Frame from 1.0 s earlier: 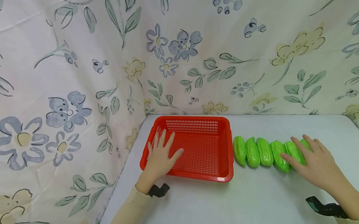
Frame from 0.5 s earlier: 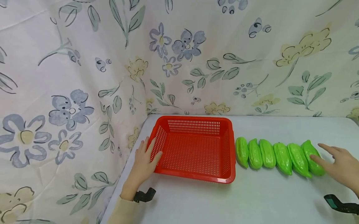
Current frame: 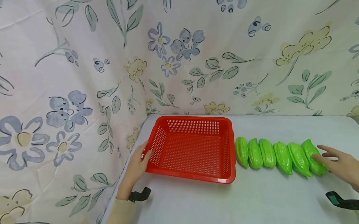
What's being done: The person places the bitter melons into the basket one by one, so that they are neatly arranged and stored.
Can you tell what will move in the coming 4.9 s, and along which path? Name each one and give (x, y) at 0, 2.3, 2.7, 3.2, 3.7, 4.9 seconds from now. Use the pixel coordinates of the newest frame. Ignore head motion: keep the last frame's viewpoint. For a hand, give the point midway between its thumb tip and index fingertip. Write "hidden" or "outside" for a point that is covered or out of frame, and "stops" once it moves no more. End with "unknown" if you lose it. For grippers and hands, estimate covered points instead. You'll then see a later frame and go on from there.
green bitter melon: (314, 157) hidden (295, 131) (252, 127) (214, 123) (164, 127)

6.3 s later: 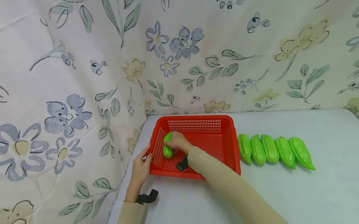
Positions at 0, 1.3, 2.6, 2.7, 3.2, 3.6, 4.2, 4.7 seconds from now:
right hand: (167, 143) (156, 130) (180, 123) (185, 123) (218, 122) (251, 122) (280, 126) (303, 128)

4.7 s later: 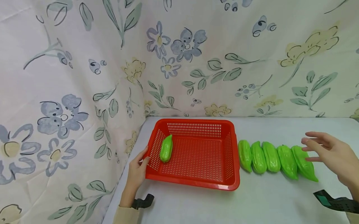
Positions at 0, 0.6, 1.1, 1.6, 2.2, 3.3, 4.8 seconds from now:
green bitter melon: (304, 163) (304, 163) (304, 163) (305, 162) (303, 163) hidden (230, 140)
right hand: (307, 137) (324, 141) (310, 150) (303, 151) (302, 151) unknown

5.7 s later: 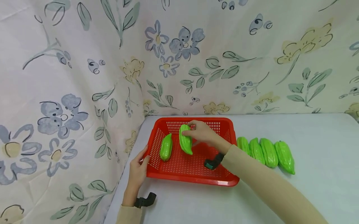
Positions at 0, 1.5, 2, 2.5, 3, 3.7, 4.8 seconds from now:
green bitter melon: (186, 139) (178, 147) stops
right hand: (183, 130) (176, 141) (174, 142) (177, 141) (176, 143) (180, 139) (186, 131)

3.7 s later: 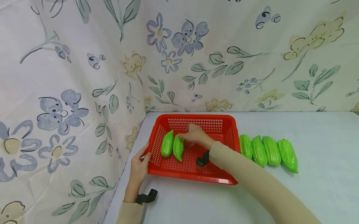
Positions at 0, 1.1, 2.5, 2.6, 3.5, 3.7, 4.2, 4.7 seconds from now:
right hand: (182, 136) (188, 128) (263, 119) (270, 119) (299, 133) (293, 139) (287, 143) (286, 144)

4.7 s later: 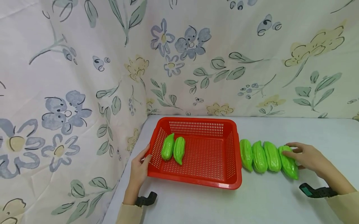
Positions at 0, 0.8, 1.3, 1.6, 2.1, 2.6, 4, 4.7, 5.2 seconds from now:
green bitter melon: (289, 162) (297, 151) (302, 140) (307, 136) (292, 138) (266, 136) (195, 140) (184, 141) (188, 146)
right hand: (287, 149) (298, 137) (306, 124) (313, 119) (296, 122) (267, 122) (194, 129) (183, 131) (188, 136)

